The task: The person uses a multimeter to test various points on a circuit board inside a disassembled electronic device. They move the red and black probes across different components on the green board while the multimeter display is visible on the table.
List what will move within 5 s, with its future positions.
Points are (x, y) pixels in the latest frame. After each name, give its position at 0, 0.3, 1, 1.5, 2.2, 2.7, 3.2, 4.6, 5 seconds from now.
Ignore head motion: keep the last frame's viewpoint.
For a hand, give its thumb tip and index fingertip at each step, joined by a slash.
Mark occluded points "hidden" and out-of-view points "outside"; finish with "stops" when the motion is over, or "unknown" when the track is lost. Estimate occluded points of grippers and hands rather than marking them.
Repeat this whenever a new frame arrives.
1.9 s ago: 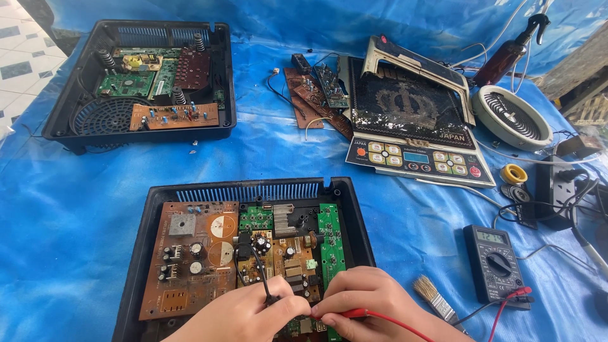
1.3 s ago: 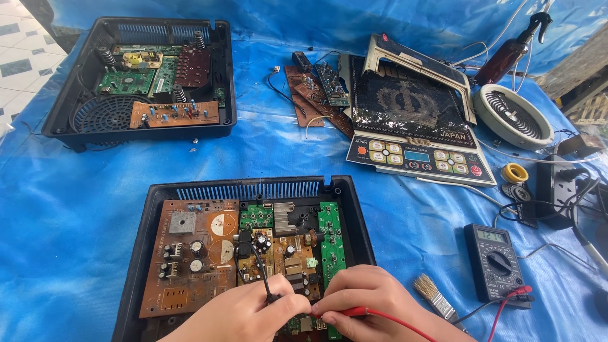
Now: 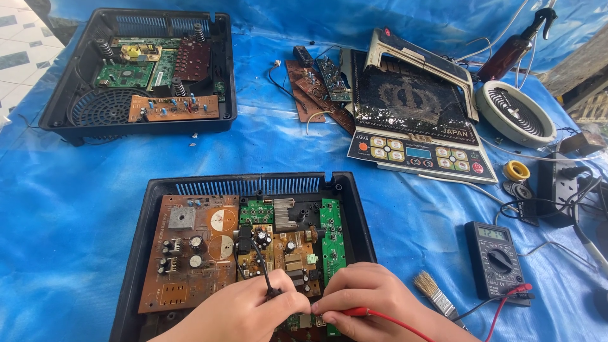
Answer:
red multimeter probe: (351, 312) (350, 312) (355, 314) (345, 313) (346, 313) (348, 309) (351, 304) (345, 294) (347, 294)
black multimeter probe: (274, 293) (273, 294) (270, 287) (275, 291) (276, 297) (276, 296) (277, 297) (269, 301) (275, 308)
left hand: (293, 330)/(304, 311) (295, 333)/(306, 310) outside/(304, 314) (308, 310)/(273, 301) (293, 331)/(277, 325) (306, 311)/(284, 308) (295, 331)/(312, 309) (300, 329)/(314, 304) (298, 325)/(317, 308)
right hand: (321, 313)/(311, 311) (322, 313)/(309, 311) (329, 323)/(313, 312) (318, 321)/(305, 308) (318, 321)/(304, 310) (320, 313)/(306, 305) (326, 302)/(311, 303) (339, 289)/(321, 264) (338, 291)/(321, 268)

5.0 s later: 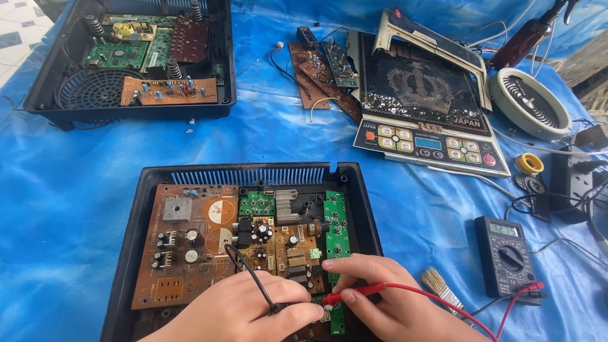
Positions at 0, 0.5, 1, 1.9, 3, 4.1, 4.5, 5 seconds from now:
right hand: (344, 290)/(327, 265) (334, 302)/(314, 278) (331, 306)/(313, 287) (330, 307)/(316, 298) (330, 303)/(321, 305) (332, 299)/(321, 303) stops

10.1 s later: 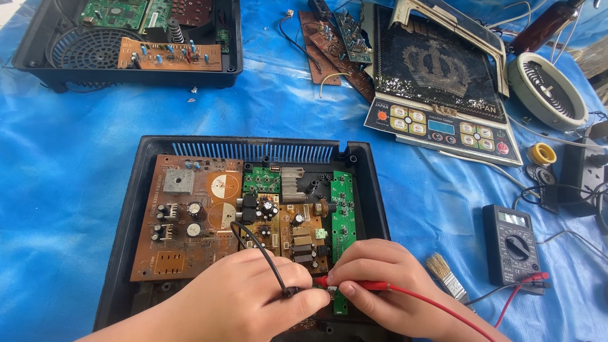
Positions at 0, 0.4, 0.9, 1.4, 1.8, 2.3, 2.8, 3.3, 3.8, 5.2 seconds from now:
right hand: (341, 283)/(329, 284) (355, 271)/(338, 280) (342, 278)/(328, 286) (342, 276)/(330, 286) (340, 277)/(328, 285) (341, 276)/(329, 286) (340, 278)/(331, 288) (339, 280)/(330, 290) (338, 283)/(328, 289) (334, 292)/(326, 286)

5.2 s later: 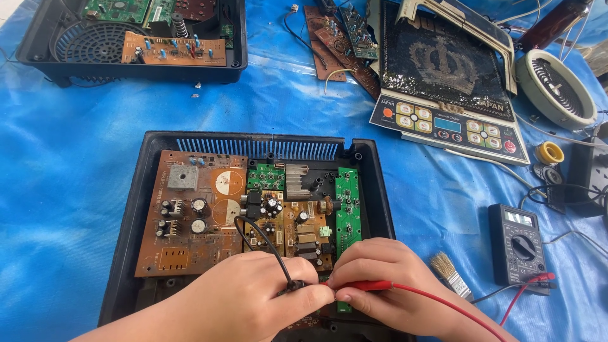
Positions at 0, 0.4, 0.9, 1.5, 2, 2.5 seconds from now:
left hand: (317, 323)/(331, 295) (315, 321)/(329, 296) (312, 314)/(329, 294) (317, 318)/(333, 293) (314, 309)/(333, 291) (315, 309)/(333, 291)

